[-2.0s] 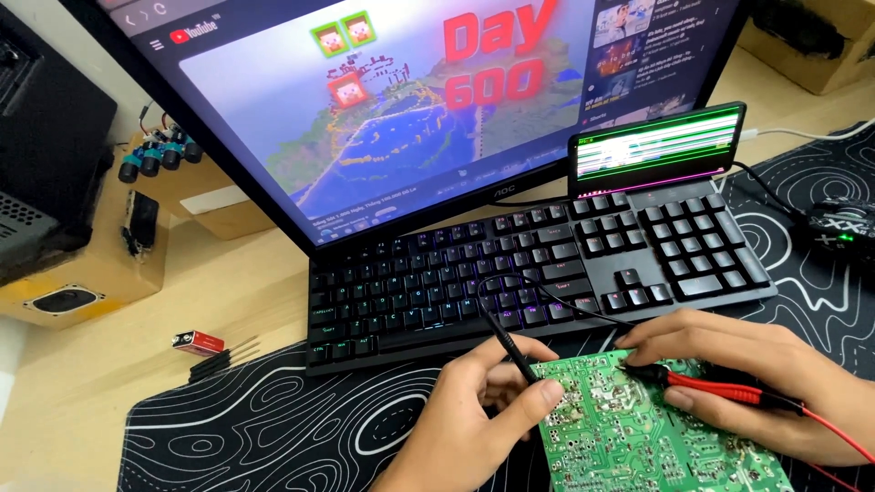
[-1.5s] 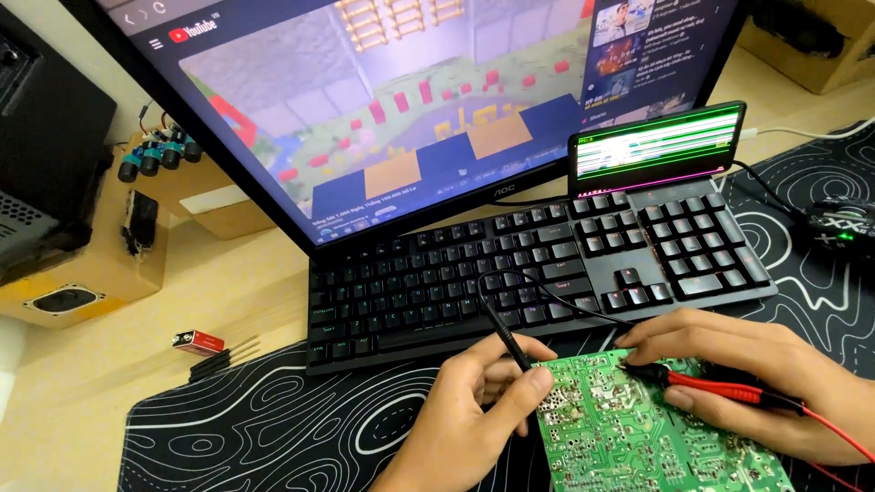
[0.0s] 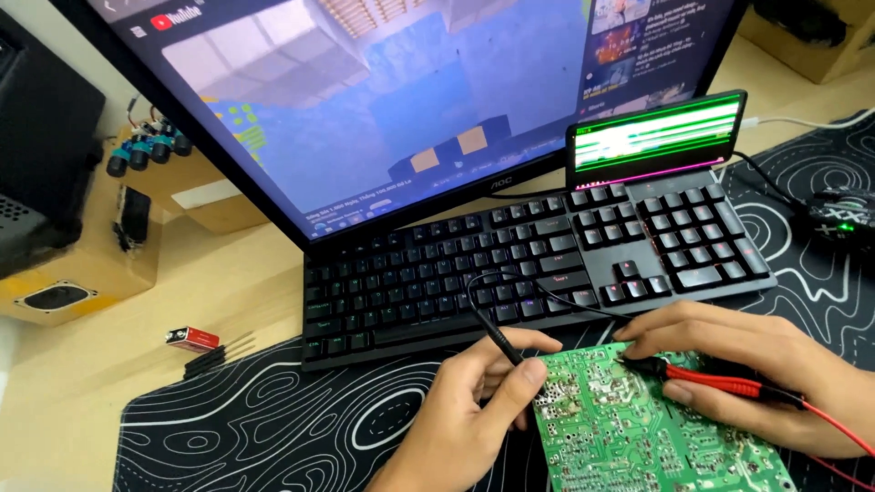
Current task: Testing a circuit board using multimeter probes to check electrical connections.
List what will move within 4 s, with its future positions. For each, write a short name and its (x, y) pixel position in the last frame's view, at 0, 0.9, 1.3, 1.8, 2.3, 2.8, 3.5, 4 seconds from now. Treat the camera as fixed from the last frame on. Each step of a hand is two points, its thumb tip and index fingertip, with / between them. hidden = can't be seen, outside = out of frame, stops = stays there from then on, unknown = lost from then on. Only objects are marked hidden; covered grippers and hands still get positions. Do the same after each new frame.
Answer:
left hand: (542, 366)/(562, 354) (547, 372)/(569, 368) (541, 362)/(564, 362) (536, 360)/(565, 360) (538, 359)/(564, 359) (541, 362)/(562, 359) (539, 360)/(560, 353) (546, 365)/(540, 332)

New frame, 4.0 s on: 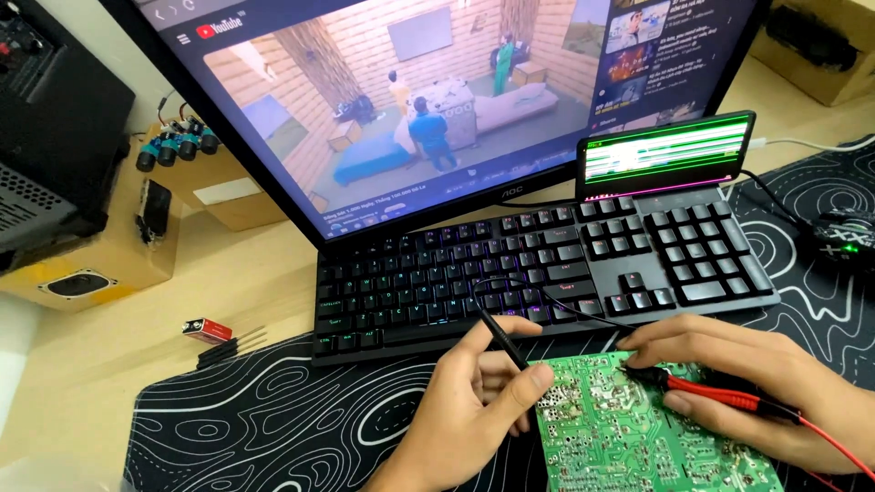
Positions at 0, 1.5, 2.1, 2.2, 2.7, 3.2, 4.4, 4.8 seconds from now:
left hand: (549, 369)/(543, 337) (544, 368)/(554, 360) stops

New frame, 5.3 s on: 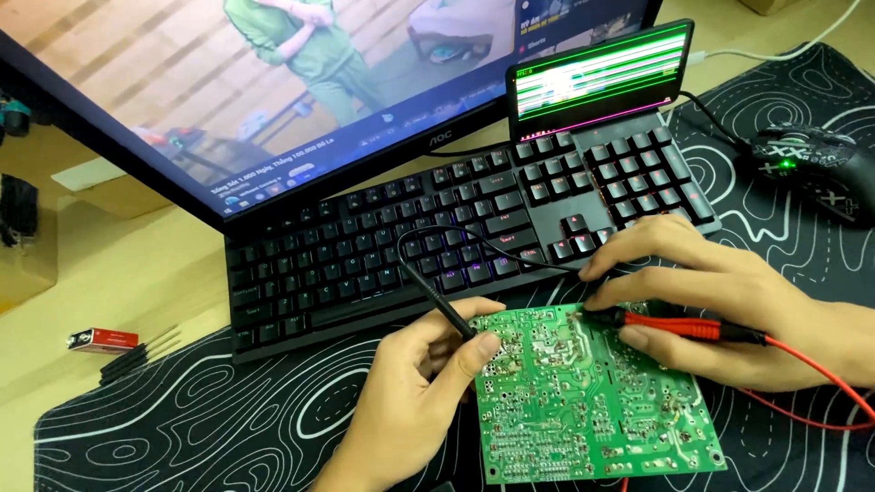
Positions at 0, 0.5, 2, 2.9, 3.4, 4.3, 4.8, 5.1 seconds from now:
left hand: (493, 341)/(508, 316) (494, 342)/(506, 316) (496, 343)/(503, 313) (491, 338)/(503, 315) (499, 347)/(504, 312) (495, 344)/(518, 315) (485, 334)/(503, 304) (486, 334)/(497, 299)

